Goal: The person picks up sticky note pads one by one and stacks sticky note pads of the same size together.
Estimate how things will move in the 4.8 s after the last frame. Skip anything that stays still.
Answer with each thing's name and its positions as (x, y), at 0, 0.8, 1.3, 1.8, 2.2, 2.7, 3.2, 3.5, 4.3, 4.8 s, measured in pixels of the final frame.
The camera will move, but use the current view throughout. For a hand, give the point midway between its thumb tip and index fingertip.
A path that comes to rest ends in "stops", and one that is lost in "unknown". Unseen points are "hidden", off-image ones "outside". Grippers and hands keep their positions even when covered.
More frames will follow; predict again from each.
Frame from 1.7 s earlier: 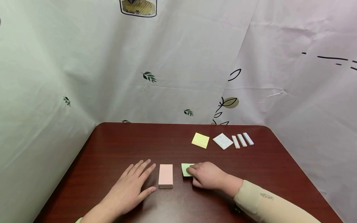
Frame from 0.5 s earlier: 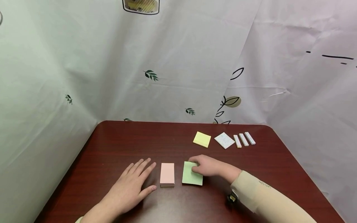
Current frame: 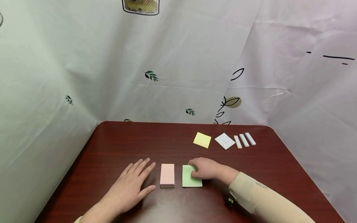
right hand: (189, 174) (189, 172) (188, 170) (199, 166) (212, 165) (213, 167) (214, 168) (214, 169) (212, 165) (203, 149)

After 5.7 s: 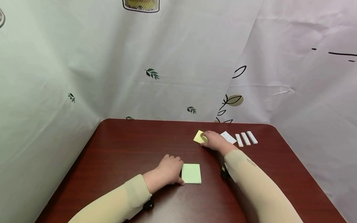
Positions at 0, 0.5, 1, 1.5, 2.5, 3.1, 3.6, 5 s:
yellow square sticky note pad: (202, 138) (202, 139) (205, 148) (210, 161) (213, 174) (213, 174) (213, 168) (204, 170)
right hand: (200, 141) (200, 141) (203, 151) (209, 166) (212, 180) (212, 180) (212, 174) (200, 165)

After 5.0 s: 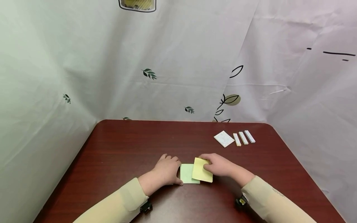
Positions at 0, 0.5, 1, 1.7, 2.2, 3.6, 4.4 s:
yellow square sticky note pad: (203, 170) (196, 173) (194, 173) (194, 172) (195, 172) (190, 172) (190, 172)
right hand: (199, 165) (191, 170) (190, 170) (193, 177) (195, 179) (190, 180) (190, 180)

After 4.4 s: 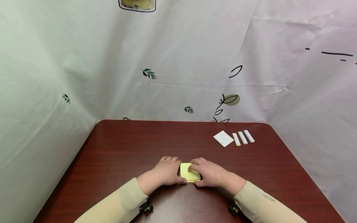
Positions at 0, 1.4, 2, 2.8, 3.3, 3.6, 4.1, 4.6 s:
right hand: (190, 180) (189, 179) (189, 178) (189, 178) (189, 175) (196, 165) (214, 145) (218, 136)

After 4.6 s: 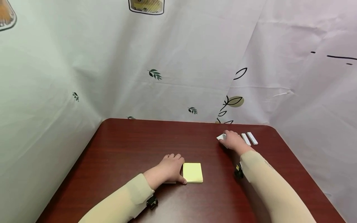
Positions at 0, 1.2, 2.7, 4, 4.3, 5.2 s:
green square sticky note pad with white backing: (225, 139) (224, 148) (218, 173) (218, 173) (218, 172) (217, 166)
right hand: (222, 137) (217, 144) (211, 170) (214, 178) (214, 178) (214, 166)

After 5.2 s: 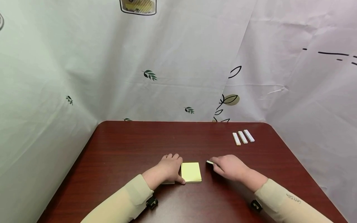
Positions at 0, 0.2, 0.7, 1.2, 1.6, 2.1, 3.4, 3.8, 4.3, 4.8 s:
green square sticky note pad with white backing: (214, 165) (214, 161) (217, 164) (214, 169) (214, 171) (213, 171) (213, 172) (213, 171) (213, 169) (203, 166)
right hand: (211, 166) (214, 162) (215, 158) (215, 166) (218, 169) (219, 171) (215, 170) (216, 171) (215, 163) (206, 160)

